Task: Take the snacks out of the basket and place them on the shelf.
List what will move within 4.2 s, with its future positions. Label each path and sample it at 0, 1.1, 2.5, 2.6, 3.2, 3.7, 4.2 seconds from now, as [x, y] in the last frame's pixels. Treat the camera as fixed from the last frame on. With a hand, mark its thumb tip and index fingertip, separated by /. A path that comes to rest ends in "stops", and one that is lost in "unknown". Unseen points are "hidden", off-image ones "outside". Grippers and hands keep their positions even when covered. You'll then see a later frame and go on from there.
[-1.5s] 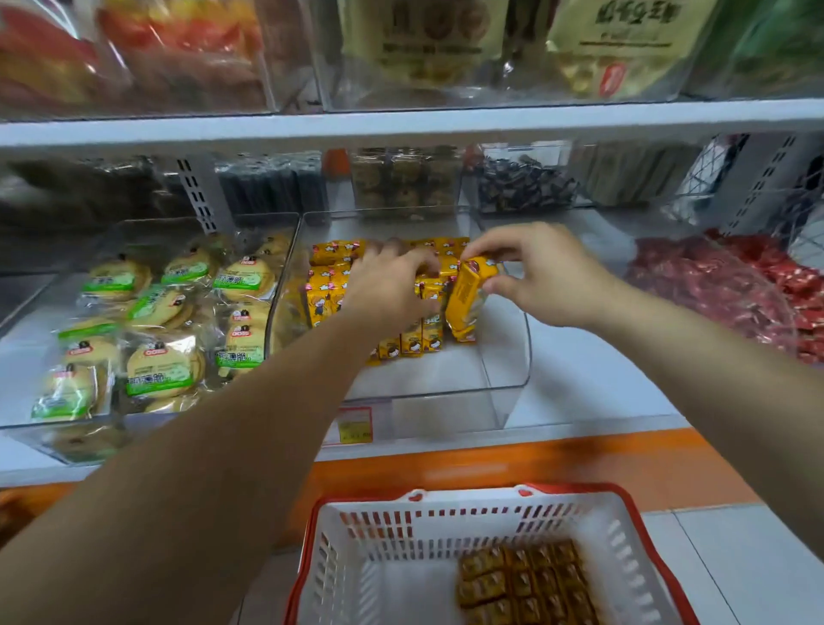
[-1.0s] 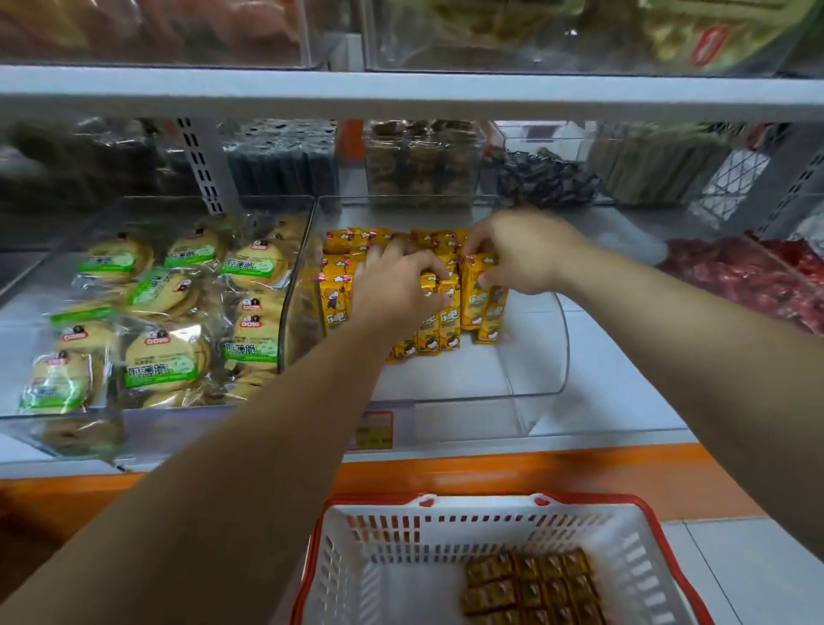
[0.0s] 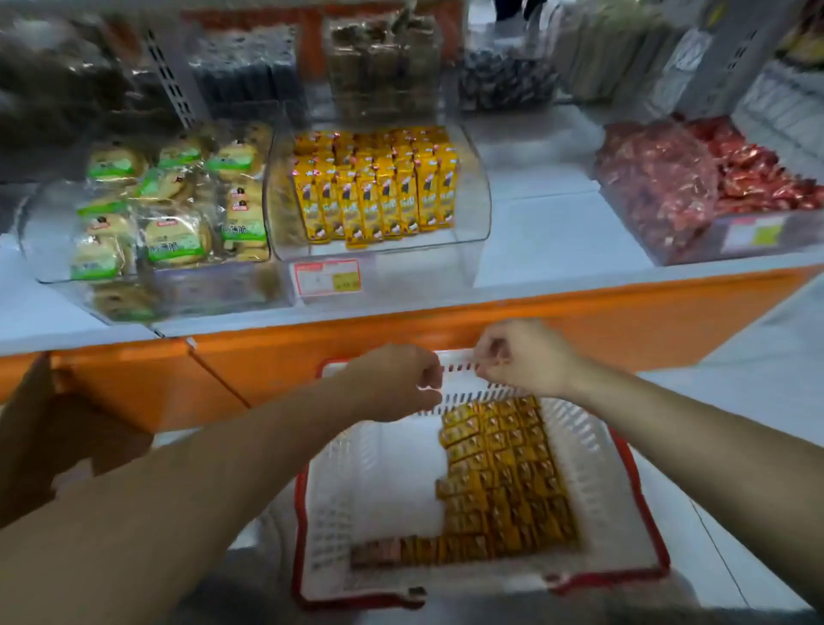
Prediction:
yellow snack packet: hidden hidden hidden hidden [440, 559] [486, 449] [436, 321]
yellow snack packet: hidden hidden hidden hidden [385, 575] [409, 471] [394, 324]
left hand: [438, 393]/[435, 385] [453, 559]/[433, 549] [416, 565]/[417, 546] [422, 570]/[417, 550] [415, 577]/[417, 539] [441, 460]/[435, 429] [412, 306]/[395, 272]
right hand: [480, 375]/[484, 364] [468, 553]/[459, 539] [430, 551]/[445, 546] [435, 549]/[446, 543] [456, 560]/[457, 549] [489, 442]/[479, 434] [444, 344]/[438, 318]

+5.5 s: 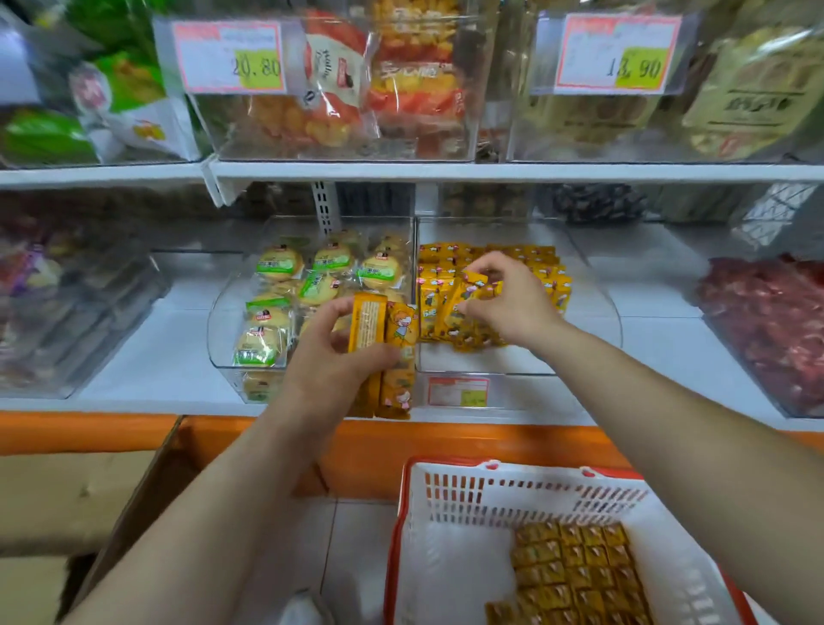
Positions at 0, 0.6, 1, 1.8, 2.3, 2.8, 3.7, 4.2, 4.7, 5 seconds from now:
yellow snack packet: [458, 304] [432, 310] [429, 322] stops
yellow snack packet: [400, 361] [410, 353] [515, 395] [463, 312] [448, 322] stops
yellow snack packet: hidden hidden hidden hidden hidden [522, 398] [563, 386] [491, 309] [466, 321] [468, 331]
yellow snack packet: [367, 350] [375, 345] [477, 386] [379, 362] [390, 362] [502, 401] [510, 403] [411, 360] [392, 361] [395, 362]
left hand: [402, 347]/[383, 303] [410, 339]/[390, 295] [515, 385]/[500, 343] [411, 357]/[377, 306] [425, 356]/[392, 319] [547, 423]/[504, 346] [559, 405]/[521, 354] [427, 346]/[426, 325] [408, 348]/[397, 324] [413, 348]/[403, 326]
right hand: [455, 307]/[465, 275] [444, 313]/[447, 289] [515, 388]/[534, 316] [464, 308]/[479, 285] [454, 310]/[464, 285] [532, 367]/[522, 377] [581, 366]/[563, 336] [499, 305]/[506, 280] [465, 313]/[467, 285] [461, 332]/[466, 275]

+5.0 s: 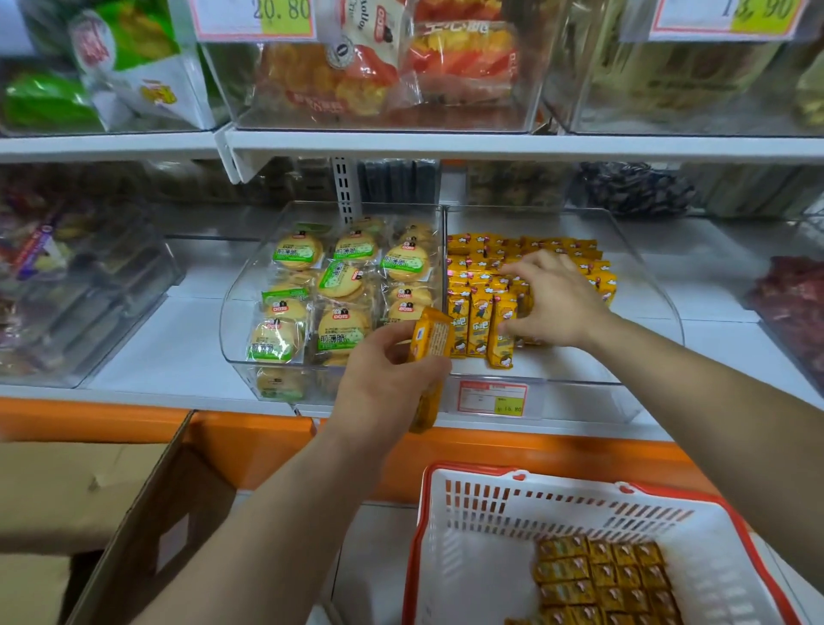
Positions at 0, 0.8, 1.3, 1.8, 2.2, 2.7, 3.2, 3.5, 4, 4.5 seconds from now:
yellow snack packet: [429, 365] [436, 370] [521, 379] [637, 401] [607, 372] [524, 322] stops
left hand: [448, 349]/[438, 324] [454, 350]/[443, 328] [550, 385]/[535, 354] [674, 419]/[646, 390] [623, 387]/[602, 362] [471, 352]/[422, 308] [476, 341]/[443, 302] [554, 451]/[541, 412] outside/[525, 584] outside/[546, 593]
right hand: [495, 331]/[501, 268] [490, 344]/[494, 272] [565, 329]/[567, 324] [690, 382]/[673, 352] [646, 352]/[626, 311] [526, 313]/[527, 287] [537, 315]/[550, 280] [614, 410]/[624, 385] [614, 619]/[609, 561] outside/[606, 614]

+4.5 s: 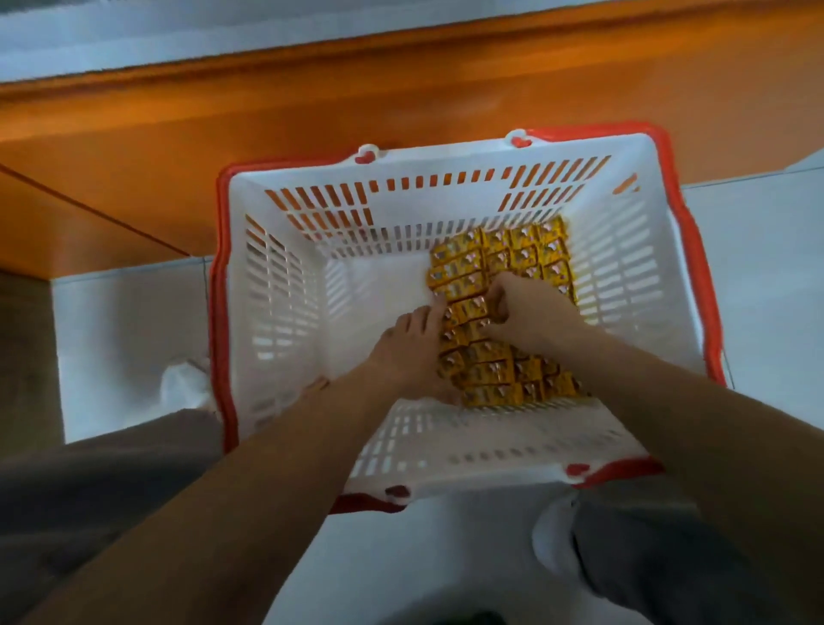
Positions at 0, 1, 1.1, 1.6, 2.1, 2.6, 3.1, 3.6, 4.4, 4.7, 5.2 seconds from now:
yellow snack packet: hidden [526, 247] [572, 179] hidden hidden hidden hidden outside outside stops
yellow snack packet: hidden [454, 245] [464, 171] hidden hidden hidden hidden hidden hidden hidden hidden
yellow snack packet: hidden [405, 209] [386, 106] hidden hidden hidden hidden hidden hidden hidden hidden
left hand: [461, 398]/[437, 296] [486, 241]/[432, 187] [511, 159]/[489, 111] unknown
right hand: [481, 327]/[494, 299] [514, 194]/[504, 162] [539, 83]/[514, 66] unknown

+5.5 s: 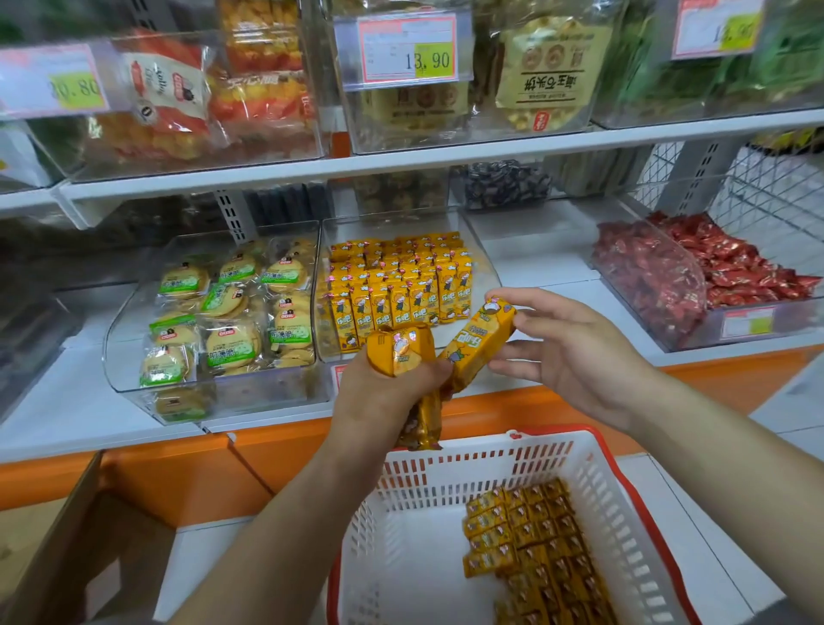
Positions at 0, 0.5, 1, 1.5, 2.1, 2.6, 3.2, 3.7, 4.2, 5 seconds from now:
yellow snack packet: [475, 345] [466, 414] [463, 309] [434, 303] stops
yellow snack packet: [418, 384] [393, 376] [381, 388] [353, 381] [380, 388] [421, 379] [451, 362] [472, 291] [461, 294] [466, 298]
yellow snack packet: [381, 356] [355, 350] [347, 357] [320, 348] [344, 355] [387, 374] [396, 388] [374, 373] [375, 369] [448, 365]
left hand: [455, 364]/[433, 354] [424, 354]/[408, 349] [410, 356]/[399, 364] [377, 346]/[364, 343] [399, 350]/[391, 347] [414, 356]/[414, 353] [423, 377]/[412, 362] [399, 349]/[388, 338] [398, 346]/[389, 338] [469, 385]/[455, 355]
right hand: [511, 321]/[485, 302] [462, 409]/[440, 363] [467, 308]/[468, 273] [448, 295]/[433, 278] [420, 319]/[423, 299] [425, 407]/[423, 351] [454, 338]/[461, 311] [477, 287]/[481, 262] [459, 290]/[454, 269] [455, 322]/[442, 312]

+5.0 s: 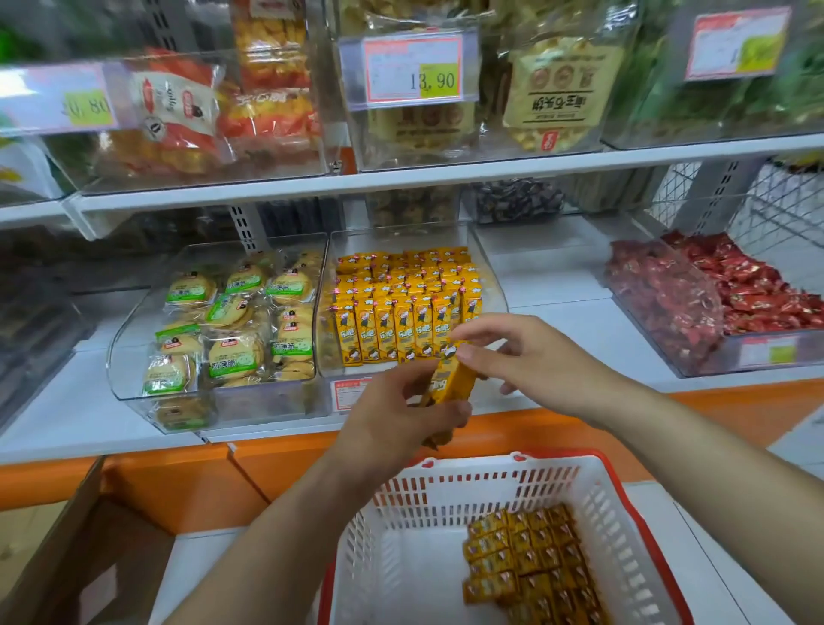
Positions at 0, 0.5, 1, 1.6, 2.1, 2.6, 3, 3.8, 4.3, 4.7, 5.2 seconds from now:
yellow snack packet: [448, 387] [457, 379] [483, 363] [492, 308] [454, 301] [454, 316] [456, 322] [456, 322] hidden hidden hidden
bunch of yellow snack packets: [488, 567] [488, 567] [488, 567] [488, 567] [488, 567] [488, 567] [488, 567] [488, 567] [502, 565] [503, 579] [467, 549]
left hand: [469, 408]/[457, 376] [479, 395]/[468, 346] [487, 363]/[480, 335] [455, 322]/[431, 263] [440, 321]/[435, 273] [439, 320]/[433, 274] [440, 304]/[431, 267] [475, 587]/[457, 554] [513, 601]/[485, 531] [514, 612]/[485, 546] [480, 534]/[472, 549]
right hand: [456, 343]/[444, 332] [484, 351]/[488, 341] [490, 324]/[480, 295] [500, 310]/[505, 285] [450, 298]/[447, 276] [449, 315]/[450, 286] [449, 303]/[458, 281] [529, 560]/[520, 522] [513, 565]/[508, 526] [511, 520]/[509, 502] [501, 512]/[507, 507]

